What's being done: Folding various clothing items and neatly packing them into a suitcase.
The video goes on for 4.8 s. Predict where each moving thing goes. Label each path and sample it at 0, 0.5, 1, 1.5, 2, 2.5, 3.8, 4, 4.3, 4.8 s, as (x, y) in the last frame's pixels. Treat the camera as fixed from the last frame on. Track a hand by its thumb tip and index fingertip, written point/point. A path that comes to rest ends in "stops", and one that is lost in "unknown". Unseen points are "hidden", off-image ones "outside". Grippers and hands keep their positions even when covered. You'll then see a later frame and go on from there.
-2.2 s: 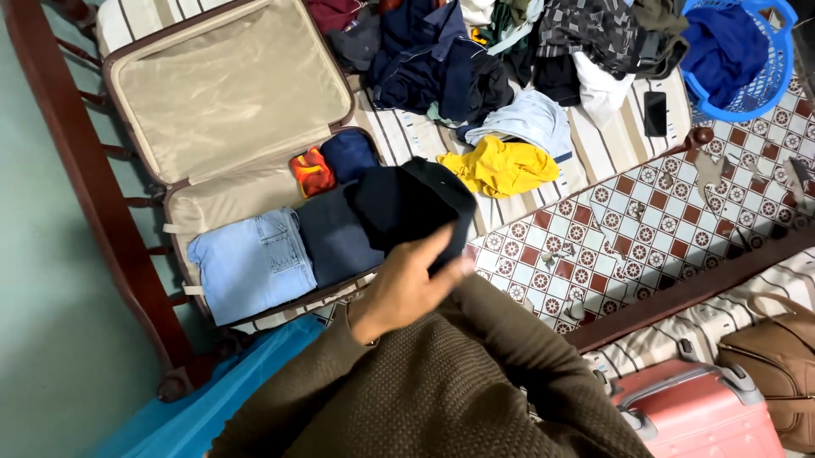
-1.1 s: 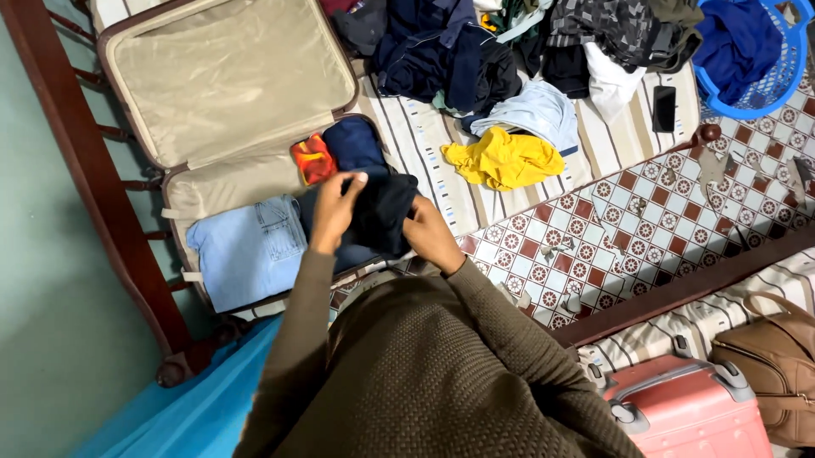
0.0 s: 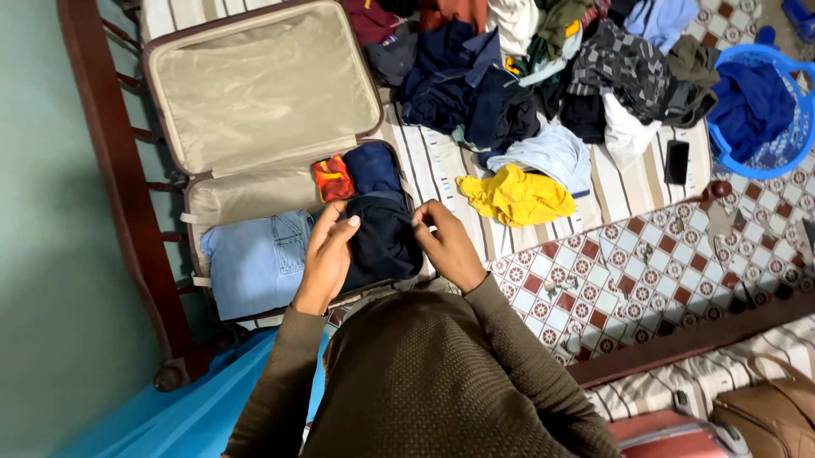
black athletic leggings: (379, 237) (394, 217) (406, 218) (402, 215) (383, 232) (371, 261) (399, 209) (408, 215) (419, 218) (412, 232)
left hand: (354, 218)/(358, 204) (380, 238)/(388, 236) (413, 255)/(411, 232) (404, 231)/(409, 227) (395, 236)/(401, 232) (403, 252)/(401, 232) (389, 217)/(381, 190) (392, 212)/(384, 183) (425, 244)/(404, 212) (376, 218)/(372, 215)
right hand: (417, 222)/(419, 221) (422, 203)/(422, 205) (438, 222)/(438, 223) (403, 256)/(405, 240) (391, 260)/(390, 239) (402, 246)/(406, 236) (404, 246)/(405, 219) (414, 225)/(415, 219) (443, 219)/(432, 220) (454, 221)/(439, 204)

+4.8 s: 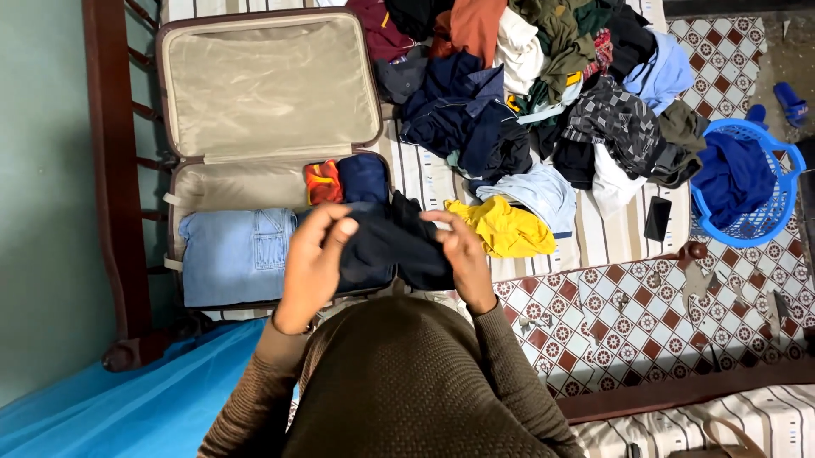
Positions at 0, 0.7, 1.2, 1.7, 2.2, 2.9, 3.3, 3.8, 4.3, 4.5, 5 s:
black athletic leggings: (392, 246) (402, 235) (361, 208) (388, 255) (430, 218) (382, 248) (340, 227) (341, 290) (326, 272) (339, 252) (356, 250)
left hand: (358, 227)/(356, 223) (366, 222)/(379, 227) (372, 225)/(380, 204) (351, 262)/(378, 267) (357, 270)/(364, 240) (303, 219)/(324, 205) (240, 194)/(266, 185) (348, 304)/(346, 257) (279, 262)/(315, 257) (246, 225)/(289, 218) (244, 215)/(252, 212)
right hand: (435, 242)/(423, 223) (416, 244)/(412, 230) (427, 236)/(461, 187) (424, 243)/(416, 220) (484, 228)/(451, 199) (377, 348)/(385, 287) (416, 286)/(424, 285) (350, 315)/(361, 260) (367, 290)/(370, 277) (409, 257)/(406, 255) (455, 244)/(455, 230)

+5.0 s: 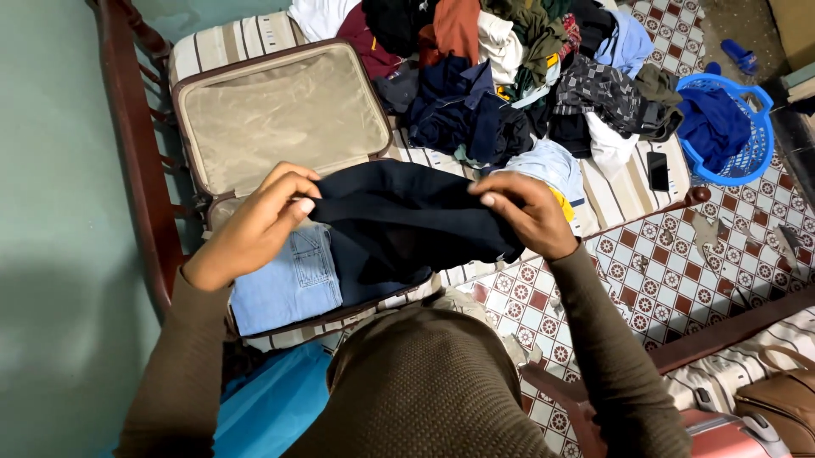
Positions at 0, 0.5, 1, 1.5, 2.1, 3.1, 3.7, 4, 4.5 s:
black athletic leggings: (407, 219) (416, 239) (472, 248) (585, 209) (620, 246) (553, 221) (588, 211) (607, 228) (706, 216)
left hand: (310, 208)/(315, 205) (292, 208)/(301, 204) (364, 241)/(346, 221) (455, 188)/(428, 186) (504, 196)/(505, 193) (530, 227)/(540, 223) (614, 247)/(583, 199) (625, 223)/(622, 180) (684, 234)/(665, 190)
right hand: (488, 194)/(484, 184) (497, 281)/(496, 260) (586, 260)/(602, 235) (751, 199)/(780, 201) (735, 180)/(706, 166) (562, 239)/(571, 229) (605, 212)/(601, 204) (669, 188)/(658, 183) (791, 119)/(781, 93)

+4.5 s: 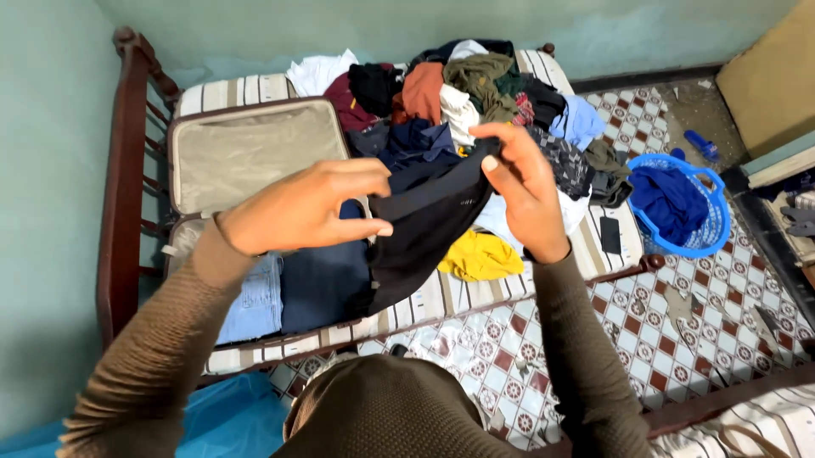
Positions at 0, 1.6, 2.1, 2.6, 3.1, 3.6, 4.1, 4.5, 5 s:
black athletic leggings: (423, 226) (337, 154) (167, 131) (232, 178) (317, 254) (341, 327) (229, 251) (234, 269) (305, 317)
left hand: (385, 232)/(379, 198) (262, 185)/(254, 168) (23, 142)/outside (251, 242)/(269, 203) (259, 272)/(279, 255) (321, 334)/(321, 327) (183, 281)/(157, 266) (194, 300)/(178, 291) (276, 355)/(284, 354)
right hand: (487, 161)/(478, 142) (373, 35)/(385, 27) (302, 3)/(309, 22) (219, 126)/(199, 114) (371, 230)/(371, 214) (430, 326)/(426, 330) (331, 255)/(336, 241) (319, 257)/(317, 239) (375, 304)/(380, 301)

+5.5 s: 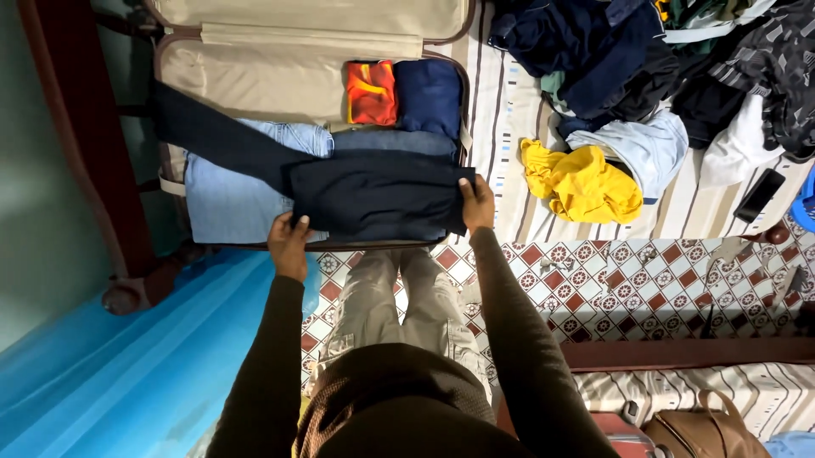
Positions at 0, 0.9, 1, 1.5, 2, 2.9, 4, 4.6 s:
black athletic leggings: (344, 191) (365, 183) (366, 183) (348, 190) (307, 187) (322, 187) stops
left hand: (304, 217)/(299, 211) (342, 179)/(336, 173) (337, 177)/(327, 171) (283, 188)/(273, 185) (283, 191)/(289, 169) (272, 203)/(274, 191) (292, 217)/(296, 216) (313, 246)/(312, 242)
right hand: (461, 179)/(462, 175) (474, 171)/(482, 173) (477, 169)/(485, 170) (414, 180)/(407, 161) (336, 200)/(329, 186) (457, 175)/(441, 176) (355, 166)/(359, 160) (350, 157)/(361, 146)

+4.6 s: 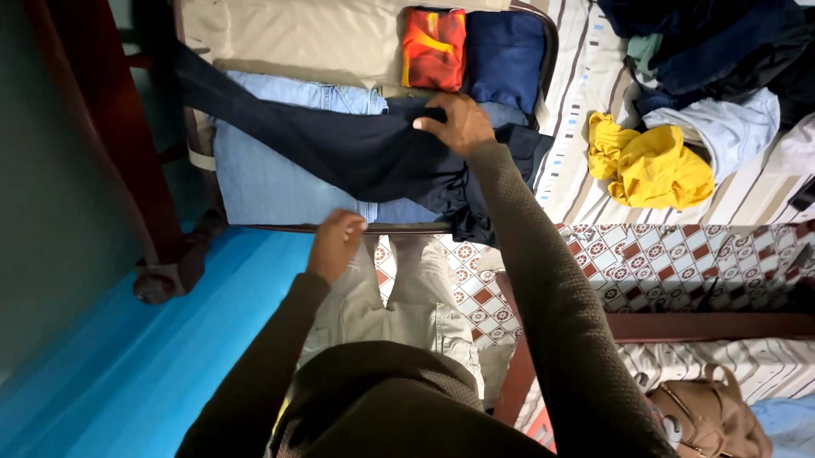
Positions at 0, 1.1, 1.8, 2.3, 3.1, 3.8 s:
black athletic leggings: (376, 155) (383, 139) (383, 130) (393, 137) (483, 173) (466, 169)
left hand: (364, 222)/(363, 217) (398, 205)/(401, 200) (390, 166)/(381, 190) (377, 174)/(374, 193) (477, 165)/(491, 144) (552, 167)/(547, 142)
right hand: (418, 124)/(430, 110) (411, 113)/(424, 102) (405, 111)/(414, 105) (436, 93)/(438, 81) (537, 194)/(557, 195) (514, 252)/(500, 250)

